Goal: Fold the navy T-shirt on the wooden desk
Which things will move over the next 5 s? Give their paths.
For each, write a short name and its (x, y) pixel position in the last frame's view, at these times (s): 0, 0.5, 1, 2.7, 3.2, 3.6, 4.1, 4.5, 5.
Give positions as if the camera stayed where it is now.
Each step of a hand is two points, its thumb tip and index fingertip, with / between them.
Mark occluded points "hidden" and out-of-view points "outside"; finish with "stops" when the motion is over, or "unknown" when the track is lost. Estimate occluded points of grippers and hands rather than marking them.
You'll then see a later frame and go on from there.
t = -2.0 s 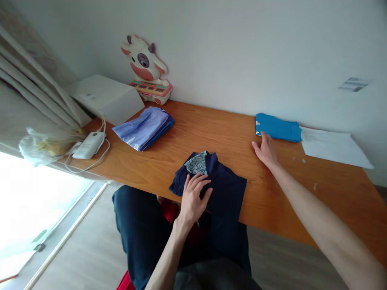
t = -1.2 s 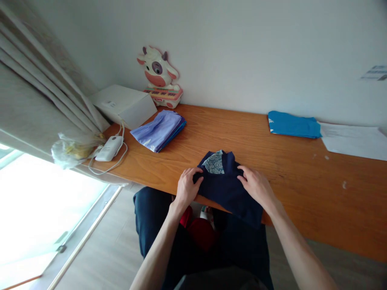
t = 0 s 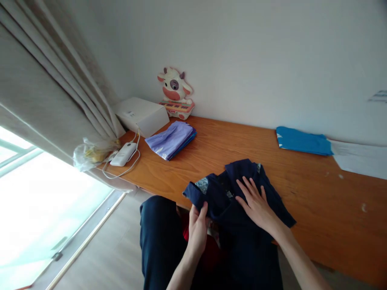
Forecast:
navy T-shirt: (237, 200) (242, 195) (238, 207) (249, 205) (252, 235) (253, 226) (254, 227) (256, 202) (250, 182)
left hand: (206, 199)/(204, 193) (221, 197)/(223, 179) (195, 208)/(200, 214) (217, 245)/(216, 242) outside/(192, 279) outside (196, 270)/(193, 286) (207, 188)/(198, 199) (209, 153)/(208, 151)
right hand: (238, 196)/(236, 180) (263, 199)/(258, 198) (235, 253)/(230, 243) outside/(294, 288) outside outside outside (340, 234)/(340, 228) (284, 157)/(285, 159)

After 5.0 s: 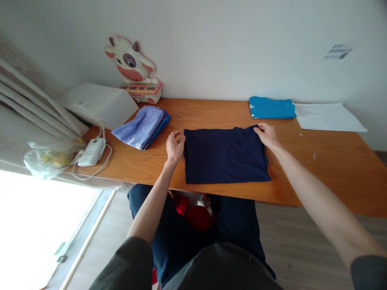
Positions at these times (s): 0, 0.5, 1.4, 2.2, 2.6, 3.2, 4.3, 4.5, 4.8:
navy T-shirt: (225, 155) (225, 156) (221, 149) (231, 156) (232, 158) (229, 156) (236, 162) (237, 171) (236, 180)
left hand: (182, 136)/(181, 134) (193, 169)/(186, 174) (235, 170)/(237, 166) (255, 183)/(255, 180) (234, 167)/(225, 151) (234, 174)/(224, 158) (217, 206)/(221, 204) (215, 202)/(218, 206) (218, 196)/(223, 199)
right hand: (252, 127)/(253, 128) (198, 149)/(199, 142) (224, 124)/(216, 128) (242, 143)/(251, 127) (214, 146)/(209, 138) (229, 151)/(229, 139) (251, 171)/(252, 157) (253, 180)/(254, 163) (253, 200)/(256, 180)

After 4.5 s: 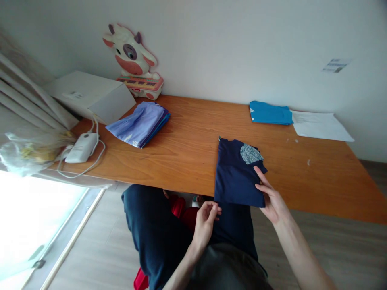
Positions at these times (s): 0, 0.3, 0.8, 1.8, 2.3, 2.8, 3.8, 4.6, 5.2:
navy T-shirt: (239, 173) (238, 183) (239, 179) stops
left hand: (217, 204)/(219, 207) (220, 198)/(224, 200) (213, 202)/(215, 214) (210, 204)/(211, 214) (210, 207)/(212, 220) (210, 210)/(212, 221) (216, 204)/(209, 219) (218, 193)/(213, 209) (216, 204)/(213, 223)
right hand: (256, 184)/(256, 167) (255, 203)/(258, 183) (205, 195)/(202, 198) (200, 194)/(212, 197) (200, 194)/(212, 198) (201, 195)/(213, 198) (201, 196)/(213, 198) (202, 190)/(215, 195) (201, 192)/(213, 196)

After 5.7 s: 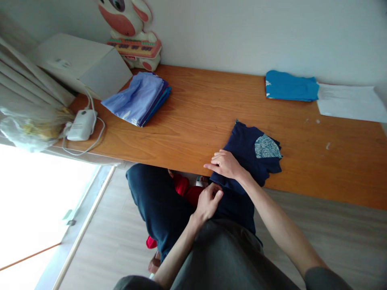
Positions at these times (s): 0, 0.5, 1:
left hand: (223, 191)/(221, 195) (217, 178)/(217, 194) (221, 180)/(220, 193)
right hand: (204, 166)/(215, 171) (223, 163)/(223, 172) (254, 192)/(237, 192)

